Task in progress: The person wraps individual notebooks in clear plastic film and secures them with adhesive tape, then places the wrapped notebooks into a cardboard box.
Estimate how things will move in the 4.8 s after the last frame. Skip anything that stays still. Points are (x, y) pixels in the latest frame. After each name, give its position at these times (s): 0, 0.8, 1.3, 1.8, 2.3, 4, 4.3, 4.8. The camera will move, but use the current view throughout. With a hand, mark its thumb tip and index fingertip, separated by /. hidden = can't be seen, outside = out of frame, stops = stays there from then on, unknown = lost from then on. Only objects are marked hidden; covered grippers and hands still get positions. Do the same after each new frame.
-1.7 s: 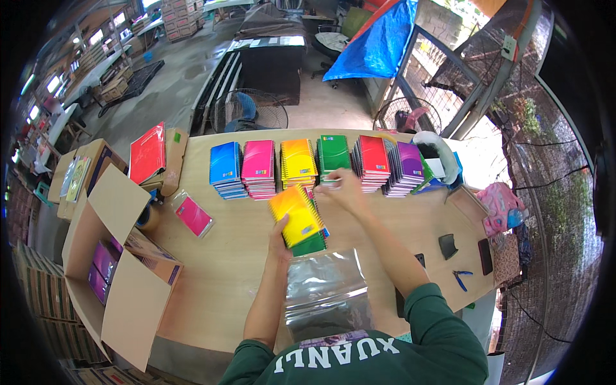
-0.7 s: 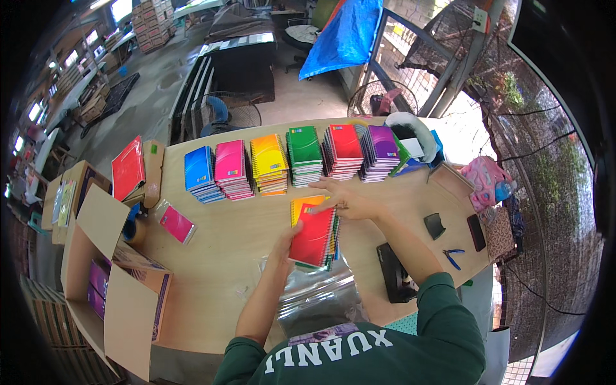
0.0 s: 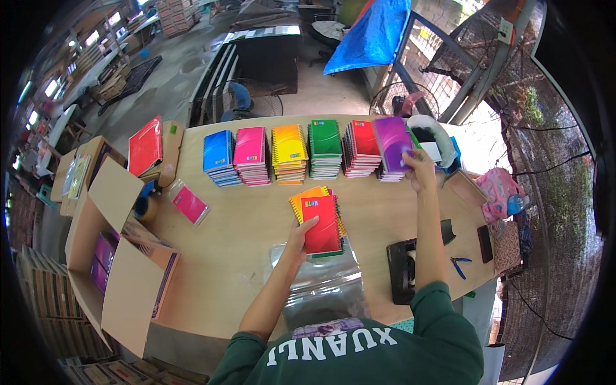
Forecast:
bundle of colorful spiral notebooks: (319, 223) (351, 312) (319, 281) (318, 288) (320, 290) (317, 286) stops
left hand: (316, 217)/(317, 210) (336, 322)/(348, 293) (328, 301)/(303, 263) (323, 303)/(303, 269) (327, 299)/(306, 276) (294, 307)/(270, 267) (295, 308)/(270, 268) (302, 325)/(298, 321)
right hand: (403, 153)/(406, 150) (365, 290)/(346, 288) (322, 305)/(334, 258) (317, 306)/(333, 268) (315, 298)/(332, 272) (307, 291)/(312, 271) (308, 289)/(311, 265) (339, 319)/(347, 310)

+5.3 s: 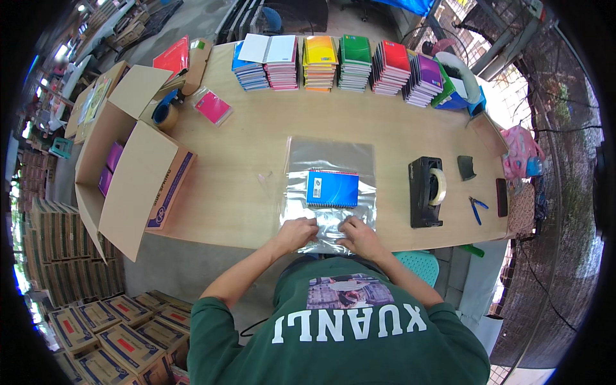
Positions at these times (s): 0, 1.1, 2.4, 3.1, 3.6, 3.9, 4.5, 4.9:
clear plastic film sheet: (329, 196) (332, 199) (329, 196) (329, 197) (327, 206) (326, 208) (324, 211) (333, 204)
left hand: (316, 238)/(313, 235) (321, 223)/(318, 219) (353, 235)/(353, 206) (349, 232)/(345, 203) (349, 227)/(347, 195) (353, 226)/(347, 195) (355, 216)/(337, 184) (324, 228)/(325, 208)
right hand: (340, 243)/(343, 230) (347, 231)/(349, 214) (327, 166)/(339, 174) (343, 153)/(344, 149) (340, 170)/(334, 168) (338, 187)/(334, 184) (338, 192)/(335, 190) (339, 213)/(337, 191)

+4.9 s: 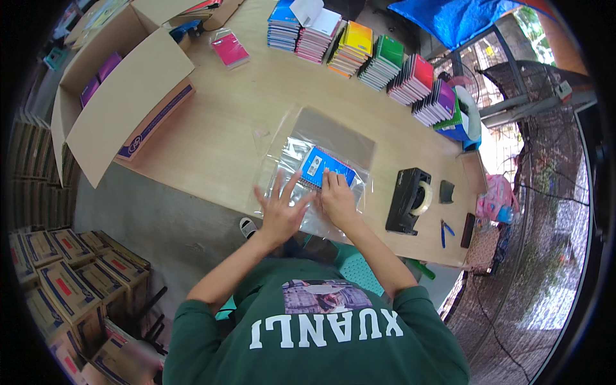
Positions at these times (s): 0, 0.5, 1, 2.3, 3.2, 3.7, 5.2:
bundle of colorful spiral notebooks: (327, 171) (327, 171) (327, 171) (319, 171) (334, 183) (332, 182) (331, 176)
clear plastic film sheet: (319, 185) (321, 181) (329, 178) (316, 174) (333, 184) (332, 183) (331, 177)
left hand: (307, 205)/(316, 185) (310, 187)/(320, 173) (311, 187)/(321, 174) (288, 195)/(276, 179) (313, 203)/(297, 171) (292, 197)/(332, 191) (330, 203)/(333, 184)
right hand: (323, 195)/(328, 173) (352, 186)/(351, 174) (410, 222)/(409, 224) (330, 184)/(349, 151) (353, 206)/(368, 175) (349, 191)/(349, 187) (330, 180)/(343, 140)

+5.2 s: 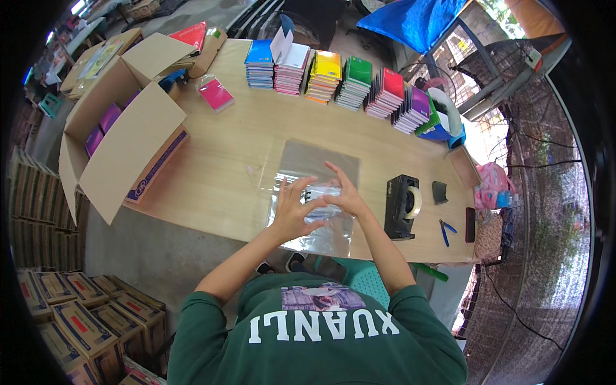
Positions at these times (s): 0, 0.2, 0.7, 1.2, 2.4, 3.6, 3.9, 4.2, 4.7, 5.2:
bundle of colorful spiral notebooks: (321, 196) (325, 197) (321, 198) (325, 198) (325, 200) (326, 199) (320, 210) (321, 209) (322, 204) (319, 204)
clear plastic film sheet: (321, 197) (325, 197) (321, 198) (325, 198) (325, 200) (326, 199) (320, 210) (321, 209) (322, 204) (319, 204)
left hand: (324, 221)/(323, 203) (327, 206)/(320, 203) (324, 206)/(325, 192) (323, 205)/(323, 200) (326, 216)/(330, 174) (321, 223)/(314, 179) (316, 224)/(305, 185) (317, 228)/(312, 211) (300, 232)/(324, 215) (295, 243)/(331, 225)
right hand: (321, 200)/(328, 163) (325, 197)/(329, 163) (330, 208)/(327, 201) (412, 227)/(412, 229) (320, 216)/(327, 223) (319, 225)/(339, 187) (321, 226)/(340, 195) (344, 210)/(354, 203) (351, 211)/(347, 207) (324, 213)/(329, 210)

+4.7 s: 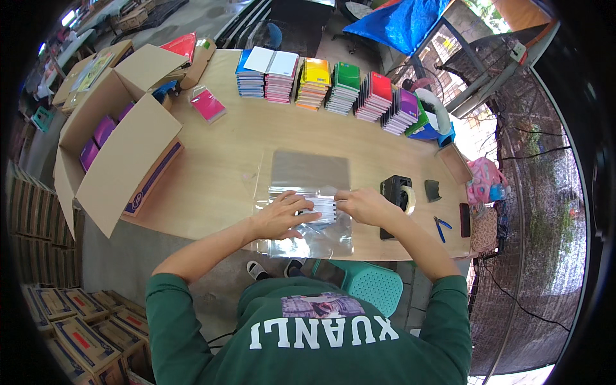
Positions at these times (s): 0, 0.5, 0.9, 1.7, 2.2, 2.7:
left hand: (297, 238)/(320, 219) (293, 249)/(328, 228) (315, 235)/(325, 217) (321, 221)/(316, 197) (321, 219)/(320, 213) (322, 219)/(320, 217)
right hand: (346, 214)/(342, 210) (320, 218)/(325, 214) (317, 217)/(327, 175) (327, 202)/(326, 187) (328, 228)/(324, 221) (405, 229)/(403, 233)

